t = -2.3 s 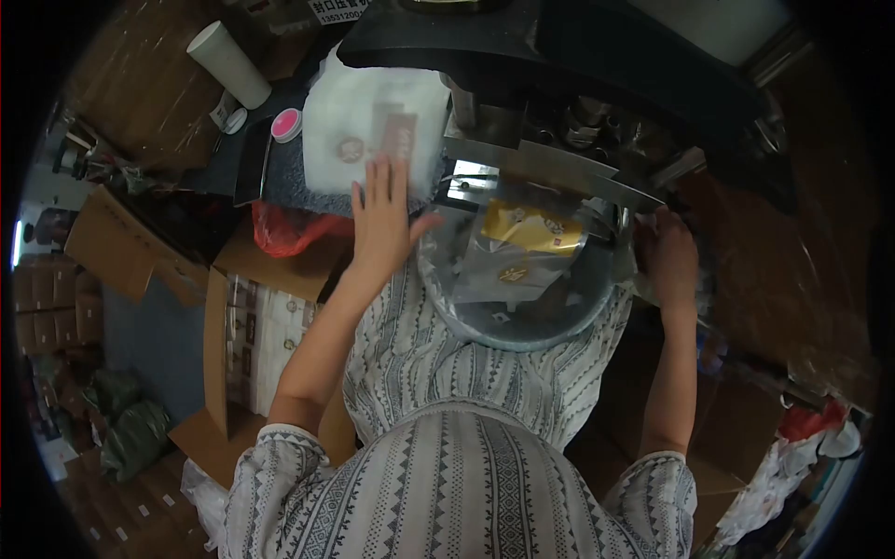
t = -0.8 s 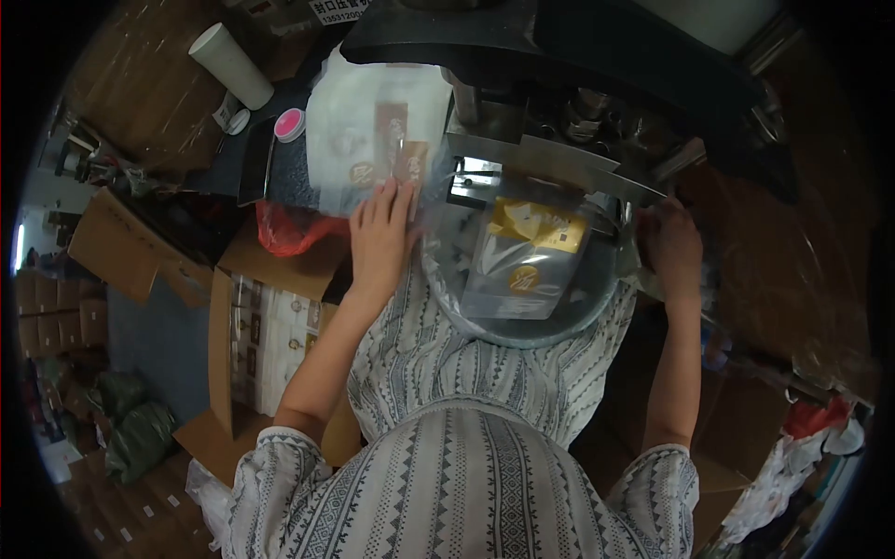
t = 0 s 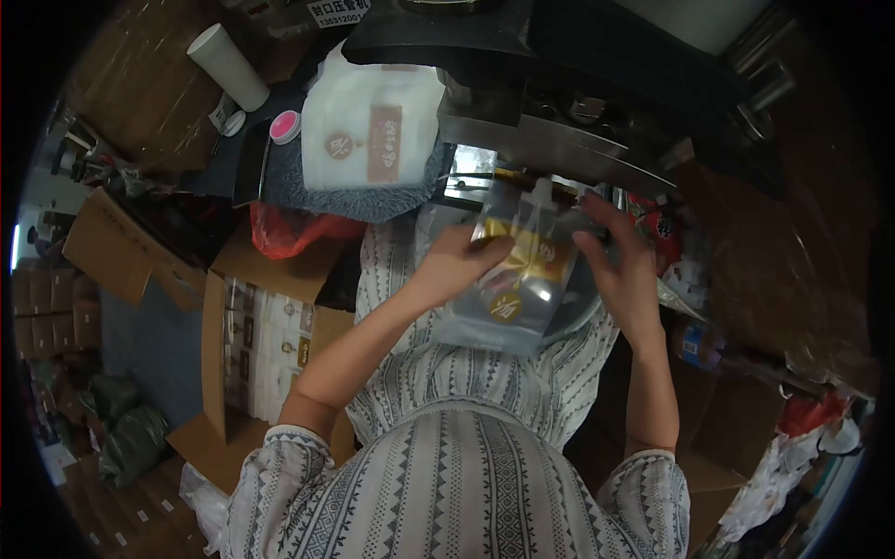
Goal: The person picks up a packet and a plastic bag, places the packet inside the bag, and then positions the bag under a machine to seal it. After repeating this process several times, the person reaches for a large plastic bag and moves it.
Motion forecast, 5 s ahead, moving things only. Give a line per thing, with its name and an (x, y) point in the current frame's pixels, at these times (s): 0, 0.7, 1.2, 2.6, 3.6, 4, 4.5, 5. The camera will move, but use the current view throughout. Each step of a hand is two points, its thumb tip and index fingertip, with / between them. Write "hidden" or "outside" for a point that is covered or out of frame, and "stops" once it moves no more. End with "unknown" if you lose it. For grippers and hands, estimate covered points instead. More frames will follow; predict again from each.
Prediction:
clear pouch with gold label: (512, 274) (520, 255) hidden hidden hidden hidden hidden hidden
clear pouch with gold label: (364, 145) (367, 158) (393, 228) (520, 258) hidden hidden hidden hidden
clear pouch with gold label: hidden hidden (364, 162) (378, 179) (522, 266) (520, 255) (520, 255) hidden
clear pouch with gold label: hidden hidden hidden hidden (364, 167) (363, 169) (421, 237) (496, 269)
left hand: (506, 249)/(505, 255) (395, 157)/(370, 123) (390, 247)/(392, 235) (391, 219)/(391, 182) (516, 232)/(517, 243) (414, 208)/(394, 173) (421, 249)/(426, 237) (476, 274)/(474, 266)
right hand: (577, 238)/(587, 203) (659, 238)/(665, 231) (544, 252)/(549, 227) (639, 242)/(637, 218) (605, 239)/(608, 220) (642, 223)/(641, 214) (554, 248)/(562, 222) (554, 265)/(566, 239)

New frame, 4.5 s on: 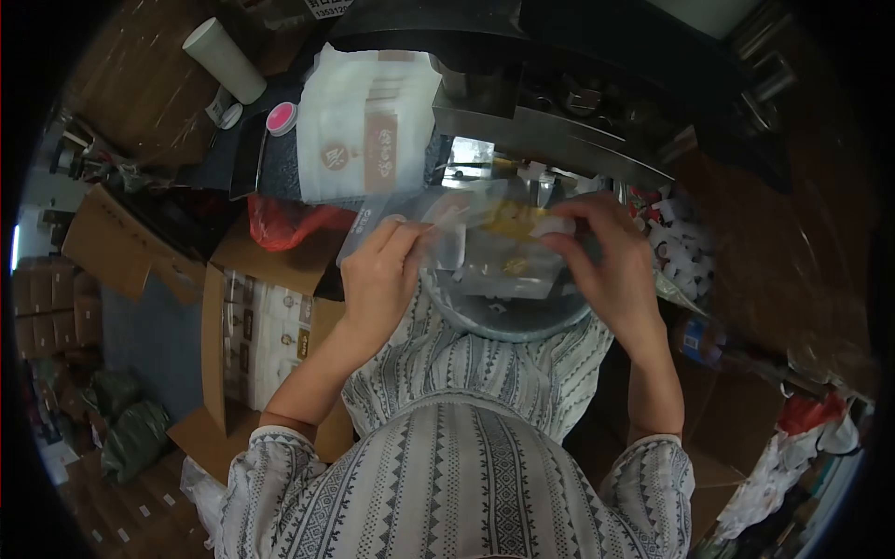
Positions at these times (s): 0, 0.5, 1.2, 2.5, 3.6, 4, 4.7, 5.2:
clear pouch with gold label: (417, 228) (493, 260) (514, 242) hidden hidden hidden hidden hidden
clear pouch with gold label: hidden hidden hidden (360, 155) (515, 251) (516, 248) hidden hidden
clear pouch with gold label: hidden hidden hidden hidden (364, 158) (367, 192) (514, 262) (520, 244)
left hand: (416, 239)/(421, 227) (473, 265)/(471, 257) (474, 185)/(466, 173) (411, 179)/(394, 158) (508, 210)/(511, 220) (373, 222)/(371, 209) (501, 234)/(502, 236) (408, 201)/(391, 167)
right hand: (551, 239)/(560, 212) (552, 256)/(565, 230) (637, 225)/(633, 213) (637, 240)/(639, 235) (655, 214)/(660, 196) (638, 235)/(646, 216) (569, 228)/(579, 189) (653, 215)/(654, 209)

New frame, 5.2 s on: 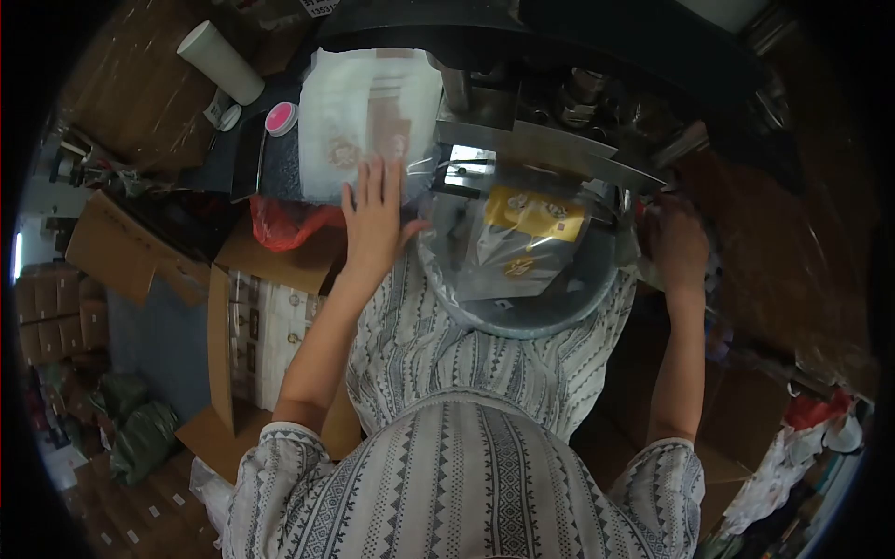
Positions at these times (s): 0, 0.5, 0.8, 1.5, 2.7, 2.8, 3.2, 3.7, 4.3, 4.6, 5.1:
clear pouch with gold label: (369, 159) (428, 243) (528, 248) (527, 244) hidden hidden hidden hidden hidden hidden hidden
clear pouch with gold label: hidden (359, 152) (359, 152) (369, 165) (529, 248) (528, 250) (528, 250) hidden hidden hidden hidden
clear pouch with gold label: hidden hidden hidden hidden (360, 140) (360, 140) (377, 193) (498, 272) (522, 246) (522, 246) hidden
clear pouch with gold label: hidden hidden hidden hidden hidden hidden hidden (364, 153) (373, 164) (403, 217) (525, 248)
small white plastic spout: hidden hidden hidden hidden hidden hidden (604, 224) (540, 205) hidden hidden hidden
small white plastic spout: hidden hidden hidden hidden hidden hidden hidden hidden hidden (558, 227) (543, 169)
left hand: (411, 200)/(392, 165) (435, 257)/(436, 251) (527, 216)/(528, 223) (389, 214)/(388, 171) (520, 198)/(524, 210) (505, 201)/(498, 203) (374, 225)/(374, 208) (501, 253)/(504, 256) (405, 208)/(393, 181) (390, 238)/(393, 224) (512, 228)/(513, 236)
right hand: (661, 211)/(662, 204) (519, 252)/(512, 225) (606, 234)/(611, 196) (654, 222)/(660, 214) (638, 237)/(642, 207) (660, 219)/(663, 196) (604, 232)/(607, 213) (547, 238)/(555, 200) (654, 205)/(657, 194) (572, 235)/(580, 216) (594, 223)/(607, 198)

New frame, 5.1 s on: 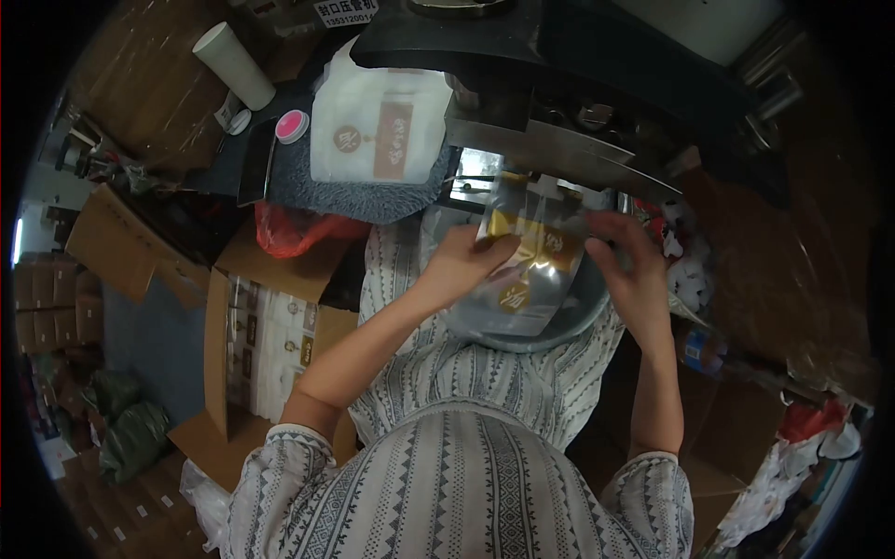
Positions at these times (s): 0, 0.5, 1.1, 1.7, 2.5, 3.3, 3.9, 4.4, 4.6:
clear pouch with gold label: (372, 141) (379, 139) (379, 207) (497, 263) (526, 256) hidden hidden hidden hidden
clear pouch with gold label: hidden hidden hidden (371, 165) (380, 207) (516, 279) (527, 264) hidden hidden
clear pouch with gold label: hidden hidden hidden hidden hidden (372, 166) (382, 197) (447, 249) (496, 268)
small white plastic spout: hidden hidden hidden hidden hidden hidden hidden (531, 252) (548, 246)
left hand: (514, 243)/(515, 251) (403, 124)/(388, 104) (389, 231)/(387, 209) (493, 279)/(493, 275) (377, 234)/(377, 216) (515, 251)/(510, 261) (398, 230)/(391, 200) (445, 278)/(450, 266) (489, 286)/(484, 277)
right hand: (593, 239)/(606, 216) (667, 265)/(675, 255) (654, 239)/(657, 219) (545, 260)/(549, 235) (621, 232)/(637, 224) (579, 249)/(592, 211) (663, 261)/(669, 249) (527, 259)/(543, 236) (540, 264)/(545, 238)

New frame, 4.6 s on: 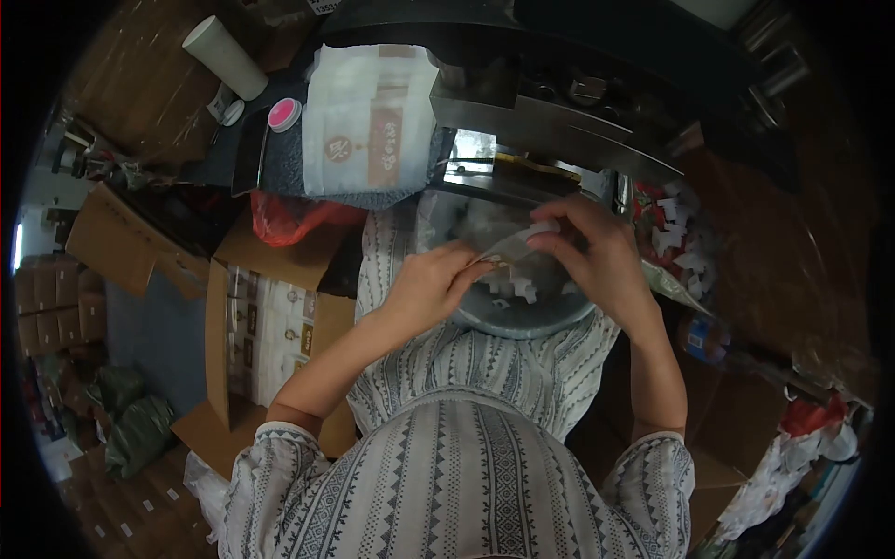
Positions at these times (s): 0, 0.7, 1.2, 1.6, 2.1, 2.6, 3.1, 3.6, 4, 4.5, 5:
clear pouch with gold label: (489, 252) (524, 245) hidden hidden hidden hidden hidden hidden hidden hidden hidden
clear pouch with gold label: (362, 151) (370, 158) (431, 237) (525, 247) (523, 245) hidden hidden hidden hidden hidden hidden
clear pouch with gold label: hidden hidden (362, 152) (362, 152) (369, 181) (500, 258) (524, 244) (524, 244) hidden hidden hidden
clear pouch with gold label: hidden hidden hidden hidden hidden (361, 150) (361, 150) (379, 183) (442, 232) (528, 246) (524, 241)
clear pouch with gold label: hidden hidden hidden hidden hidden hidden hidden hidden (364, 143) (364, 143) (373, 176)
small white plastic spout: (543, 229) (539, 202) (536, 181) hidden hidden hidden hidden hidden hidden hidden hidden
left hand: (483, 271)/(478, 261) (408, 196)/(396, 170) (431, 266)/(432, 255) (520, 196)/(522, 215) (378, 216)/(373, 196) (491, 265)/(490, 260) (433, 171)/(416, 154) (374, 217)/(380, 203) (450, 261)/(456, 249) (522, 194)/(523, 210) (382, 209)/(378, 190)
right hand: (534, 248)/(540, 220) (660, 244)/(663, 235) (519, 255)/(508, 228) (630, 242)/(637, 209) (666, 223)/(668, 209) (546, 238)/(544, 209) (659, 207)/(666, 186) (666, 236)/(666, 224) (537, 257)/(531, 230) (642, 214)/(655, 188) (623, 240)/(619, 214)

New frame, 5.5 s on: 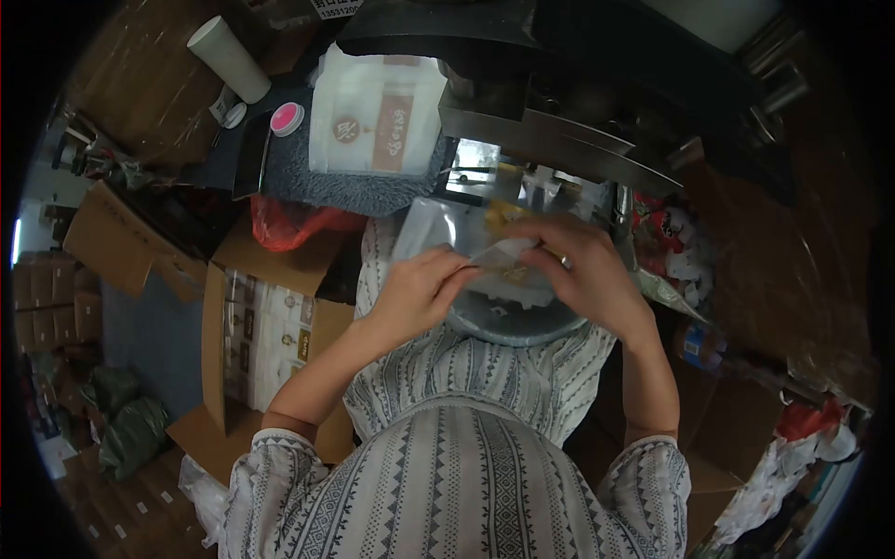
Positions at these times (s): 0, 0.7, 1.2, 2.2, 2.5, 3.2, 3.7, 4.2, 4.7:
clear pouch with gold label: (461, 249) (527, 246) (510, 265) (379, 286) (289, 215) hidden hidden hidden hidden
left hand: (466, 276)/(468, 266) (517, 207)/(518, 217) (499, 242)/(497, 245) (352, 266)/(367, 271) (275, 200)/(279, 192) (316, 207)/(334, 199) outside outside unknown
right hand: (529, 257)/(512, 225) (646, 256)/(644, 238) (619, 180)/(621, 153) (572, 120)/(578, 106) (599, 163)/(609, 132) (650, 193)/(659, 174) (667, 230)/(660, 227) (660, 229)/(667, 214) (656, 240)/(666, 216)

